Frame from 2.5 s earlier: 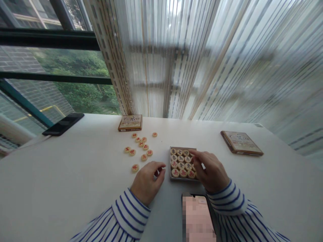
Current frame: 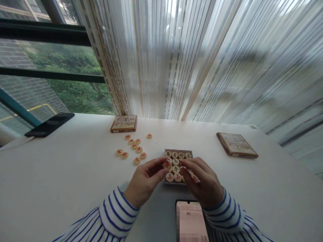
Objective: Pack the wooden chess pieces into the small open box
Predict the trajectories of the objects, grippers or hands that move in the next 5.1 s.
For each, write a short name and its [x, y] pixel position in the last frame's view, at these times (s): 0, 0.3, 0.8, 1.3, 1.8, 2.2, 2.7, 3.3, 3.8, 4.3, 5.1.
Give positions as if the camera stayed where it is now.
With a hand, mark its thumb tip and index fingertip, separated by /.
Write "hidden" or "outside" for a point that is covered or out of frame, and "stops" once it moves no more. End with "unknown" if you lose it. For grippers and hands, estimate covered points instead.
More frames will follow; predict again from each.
round wooden chess piece with red character: [167, 165] [172, 169] [179, 165] [178, 165] [176, 167] stops
left hand: [169, 171]/[168, 160] [174, 177]/[172, 167] [168, 169]/[169, 166] [162, 163]/[164, 167] [162, 162]/[163, 167] [162, 162]/[164, 168] [162, 163]/[164, 169] [163, 169]/[163, 176] [161, 170]/[161, 174] [141, 157]/[143, 154] [133, 141]/[131, 145]
right hand: [184, 170]/[178, 162] [177, 175]/[172, 166] [181, 169]/[178, 162] [180, 167]/[178, 161] [178, 169]/[176, 166] [178, 170]/[175, 169] [178, 170]/[175, 168] [181, 167]/[180, 167] [183, 165]/[180, 163] [185, 164]/[181, 159] [183, 168]/[179, 162]

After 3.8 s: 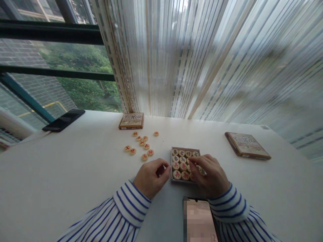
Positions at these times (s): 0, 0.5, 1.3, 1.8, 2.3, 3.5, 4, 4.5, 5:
round wooden chess piece with red character: [138, 138] [138, 138] [139, 138] [161, 146] [184, 167] [196, 164] [193, 166] stops
left hand: [170, 167]/[169, 171] [150, 153]/[151, 151] [140, 138]/[139, 142] [163, 149]/[162, 143] [186, 173]/[183, 163] [173, 162]/[174, 161] stops
right hand: [191, 163]/[188, 161] [194, 162]/[189, 157] [192, 166]/[188, 160] [192, 165]/[188, 161] [192, 171]/[186, 162] [197, 166]/[193, 161] [193, 168]/[190, 164] [194, 170]/[190, 165] [196, 170]/[190, 166]

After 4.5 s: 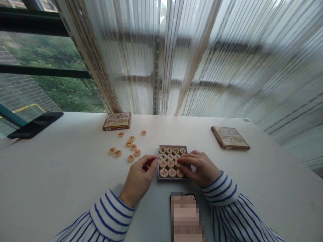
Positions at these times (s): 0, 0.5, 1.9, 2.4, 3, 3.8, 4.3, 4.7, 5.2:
round wooden chess piece with red character: [133, 147] [133, 147] [133, 147] [133, 147] [133, 147] [132, 146] [138, 155] [167, 161] [197, 156]
left hand: [158, 161]/[159, 160] [158, 161]/[159, 161] [163, 165]/[161, 168] [152, 170]/[152, 171] [119, 149]/[122, 143] [117, 147]/[119, 141] [135, 154]/[142, 155] [167, 160]/[170, 162] [159, 161]/[159, 159]
right hand: [180, 166]/[176, 162] [182, 166]/[176, 163] [190, 165]/[189, 168] [185, 162]/[183, 163] [152, 154]/[149, 151] [131, 148]/[134, 146] [138, 158]/[141, 155] [170, 170]/[168, 163] [199, 160]/[196, 152]

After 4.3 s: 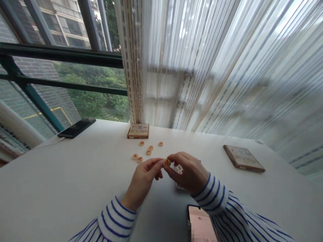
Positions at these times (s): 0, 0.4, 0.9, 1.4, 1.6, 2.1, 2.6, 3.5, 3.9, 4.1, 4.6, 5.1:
round wooden chess piece with red character: [167, 162] [191, 170] [214, 171] [206, 176] [205, 176] [203, 176] stops
left hand: [164, 161]/[166, 164] [190, 170]/[191, 173] [179, 171]/[177, 169] [180, 172]/[178, 172] [180, 173]/[179, 173] [180, 174]/[179, 174] [180, 174]/[179, 174] [180, 173]/[179, 176] [175, 175]/[176, 176] [163, 175]/[163, 172] [134, 163]/[136, 157] [130, 163]/[135, 158]
right hand: [166, 166]/[167, 163] [193, 179]/[192, 173] [215, 175]/[213, 167] [207, 179]/[204, 174] [206, 178]/[202, 173] [204, 178]/[200, 173] [203, 179]/[199, 176] [209, 175]/[204, 173] [206, 175]/[202, 173] [198, 175]/[193, 172] [156, 167]/[154, 161] [139, 162]/[141, 157]

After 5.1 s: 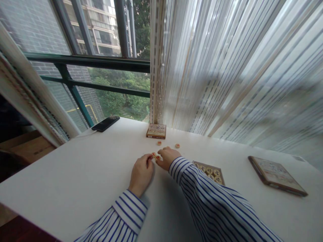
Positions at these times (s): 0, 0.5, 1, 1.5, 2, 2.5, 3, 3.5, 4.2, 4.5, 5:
round wooden chess piece with red character: [157, 158] [160, 158] [190, 170] [230, 175] [225, 177] [221, 177] [222, 179] stops
left hand: [150, 160]/[154, 156] [152, 158]/[155, 155] [175, 166]/[175, 163] [196, 169]/[195, 166] [196, 172]/[195, 169] [196, 171]/[195, 170] [196, 171]/[195, 170] [196, 172]/[195, 171] stops
right hand: [157, 160]/[159, 156] [161, 160]/[160, 156] [194, 174]/[187, 167] [229, 180]/[225, 171] [226, 180]/[222, 174] [223, 180]/[219, 176] [223, 182]/[220, 178] [223, 183]/[220, 179] [223, 179]/[217, 175] [223, 179]/[218, 176] [228, 177]/[224, 175]

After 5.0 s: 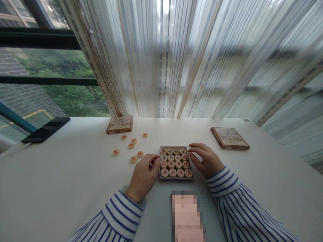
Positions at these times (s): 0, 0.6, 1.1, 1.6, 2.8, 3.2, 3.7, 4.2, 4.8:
round wooden chess piece with red character: [134, 159] hidden hidden [132, 159] [168, 157] [168, 160] [182, 153] [179, 155] [178, 156]
left hand: [159, 159]/[161, 158] [148, 163]/[149, 163] [131, 157]/[130, 151] [133, 160]/[134, 157] [168, 161]/[170, 152] [168, 163]/[171, 157] [159, 160]/[161, 158] stops
right hand: [190, 153]/[187, 152] [187, 157]/[184, 156] [166, 161]/[161, 155] [166, 164]/[161, 159] [172, 163]/[169, 155] [170, 165]/[168, 159] [182, 154]/[179, 148] [180, 156]/[177, 154] [178, 158]/[176, 156]

